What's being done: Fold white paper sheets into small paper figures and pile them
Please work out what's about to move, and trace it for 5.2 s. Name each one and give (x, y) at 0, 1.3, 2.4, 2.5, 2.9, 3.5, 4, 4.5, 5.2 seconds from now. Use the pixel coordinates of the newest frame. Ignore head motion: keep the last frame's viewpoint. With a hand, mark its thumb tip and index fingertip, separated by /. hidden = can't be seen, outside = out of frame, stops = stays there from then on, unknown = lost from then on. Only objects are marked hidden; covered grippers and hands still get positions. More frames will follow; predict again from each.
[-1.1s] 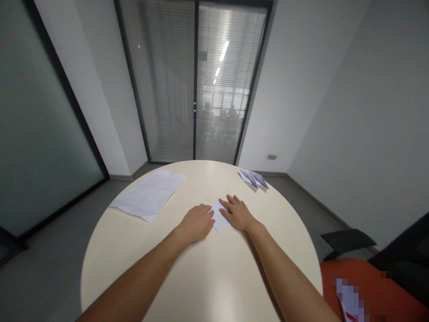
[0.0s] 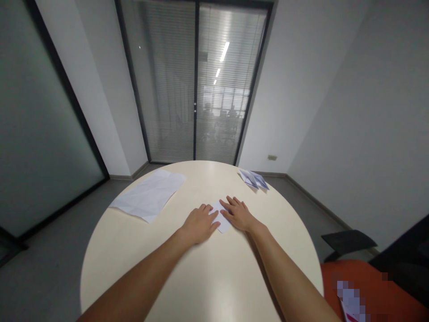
folded white paper boat: (219, 216) (215, 213) (214, 213) (214, 213) (214, 211) (216, 204) (214, 204) (217, 212) (217, 213)
left hand: (220, 222)/(219, 214) (214, 213)/(209, 211) (216, 222)/(216, 213) (216, 222)/(217, 214) (215, 221)/(217, 216) (213, 201)/(217, 201) (206, 195)/(207, 186) (206, 213)/(214, 207) (206, 216)/(210, 213)
right hand: (222, 211)/(221, 201) (224, 214)/(220, 209) (223, 218)/(217, 210) (222, 220)/(217, 210) (221, 219)/(218, 217) (223, 207)/(220, 202) (224, 200)/(222, 200) (226, 207)/(224, 208) (235, 216)/(225, 212)

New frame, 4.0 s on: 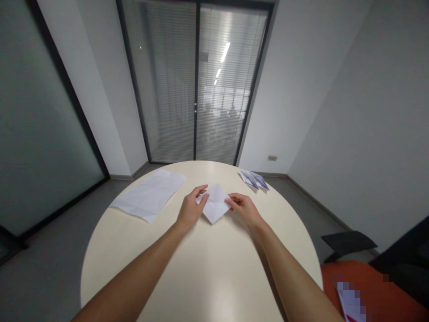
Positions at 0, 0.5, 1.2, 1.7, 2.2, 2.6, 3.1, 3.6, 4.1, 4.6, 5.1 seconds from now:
folded white paper boat: (214, 204) (218, 212) (218, 213) (218, 207) (218, 205) (218, 206) (217, 208) (220, 209) stops
left hand: (207, 195)/(208, 186) (206, 214)/(214, 207) (207, 216)/(211, 214) (206, 209)/(207, 212) (205, 209)/(213, 202) (209, 212)/(215, 210) (220, 222)/(223, 214) (219, 221)/(222, 214) stops
right hand: (225, 200)/(223, 200) (227, 207)/(224, 209) (235, 217)/(225, 212) (231, 211)/(230, 213) (230, 210)/(225, 204) (231, 212)/(224, 210) (224, 211)/(215, 205) (227, 212)/(219, 206) (224, 210)/(218, 203) (230, 210)/(223, 204) (233, 211)/(225, 203)

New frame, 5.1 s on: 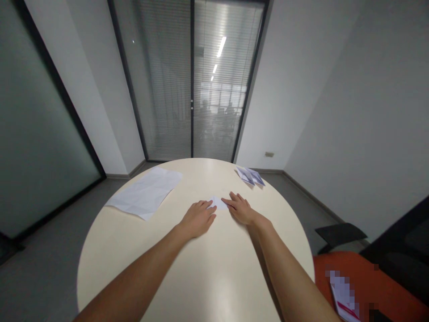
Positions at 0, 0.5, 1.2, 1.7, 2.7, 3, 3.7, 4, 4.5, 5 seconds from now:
left hand: (215, 215)/(217, 209) (216, 214)/(220, 209) (216, 213)/(216, 209) (205, 207)/(207, 206) (204, 205)/(205, 206) (206, 205)/(206, 206) (206, 203)/(206, 204) (205, 202)/(206, 202) (205, 199)/(206, 199) (206, 201)/(206, 195)
right hand: (230, 207)/(222, 199) (222, 207)/(212, 199) (222, 211)/(216, 199) (221, 209)/(216, 206) (226, 206)/(224, 206) (225, 206)/(223, 207) (226, 206)/(222, 205) (227, 203)/(224, 203) (228, 198)/(223, 197) (222, 195)/(218, 192)

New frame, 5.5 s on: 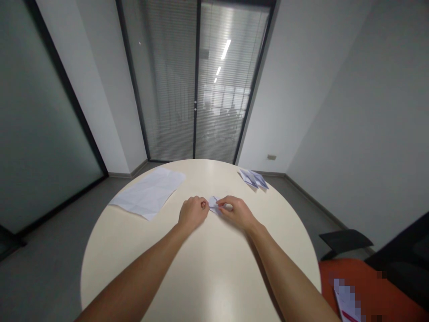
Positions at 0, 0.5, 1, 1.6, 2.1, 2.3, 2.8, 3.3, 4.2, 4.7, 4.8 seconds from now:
folded white paper boat: (213, 204) (214, 206) (217, 210) stops
left hand: (206, 203)/(207, 205) (212, 210)/(212, 208) (215, 214)/(216, 210) (216, 216)/(218, 211) (217, 217)/(219, 207) (217, 218)/(219, 207) (219, 220)/(219, 205) (218, 222)/(218, 204) (219, 220)/(219, 209) (220, 221)/(223, 202) (219, 221)/(223, 199)
right hand: (221, 207)/(217, 205) (220, 213)/(215, 202) (218, 216)/(214, 203) (220, 215)/(215, 205) (221, 212)/(214, 204) (220, 214)/(216, 204) (224, 221)/(221, 204) (228, 209)/(222, 206) (218, 216)/(217, 205) (219, 212)/(220, 200) (219, 211)/(220, 200)

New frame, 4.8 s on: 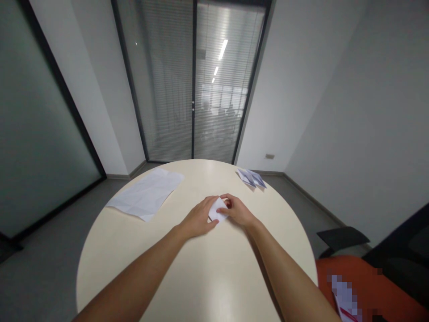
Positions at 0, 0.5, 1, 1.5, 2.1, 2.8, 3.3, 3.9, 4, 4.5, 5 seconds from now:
folded white paper boat: (217, 210) (217, 206) (219, 212) (219, 217) (216, 210) (214, 198) (213, 196) (213, 207) stops
left hand: (217, 221)/(220, 199) (214, 208)/(215, 203) (215, 207)/(215, 207) (216, 206)/(218, 207) (214, 199)/(216, 202) (200, 190)/(199, 190) (193, 188)/(192, 192) (205, 205)/(210, 196) (209, 210)/(215, 200) (209, 211)/(211, 202) (213, 214)/(214, 203)
right hand: (216, 211)/(218, 200) (218, 207)/(219, 203) (220, 203)/(220, 208) (219, 203)/(218, 206) (220, 198)/(217, 199) (231, 188)/(229, 190) (234, 188)/(233, 192) (232, 199)/(232, 202) (233, 199)/(233, 202) (219, 208)/(215, 196) (215, 213)/(213, 201)

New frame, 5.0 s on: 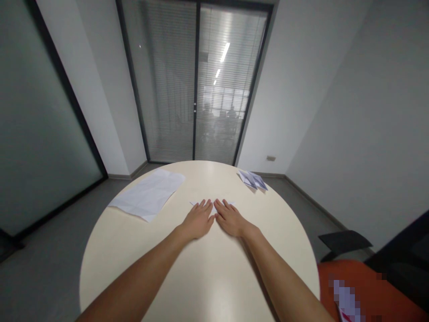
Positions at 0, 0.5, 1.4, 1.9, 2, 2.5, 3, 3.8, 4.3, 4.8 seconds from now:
folded white paper boat: (214, 209) (215, 209) (215, 210) (215, 211) (215, 211) (216, 211) (215, 209) (220, 193) (223, 188) (227, 180)
left hand: (213, 216)/(214, 205) (215, 217)/(216, 206) (211, 212)/(211, 205) (211, 212)/(211, 202) (211, 211)/(211, 203) (212, 206)/(214, 207) (209, 205)/(212, 204) (207, 210)/(206, 192) stops
right hand: (216, 215)/(214, 203) (221, 211)/(216, 204) (224, 214)/(225, 209) (223, 217)/(223, 206) (223, 216)/(221, 203) (221, 212)/(220, 209) (225, 213)/(221, 209) (232, 203)/(228, 199) (233, 201)/(226, 195) (233, 191)/(231, 189)

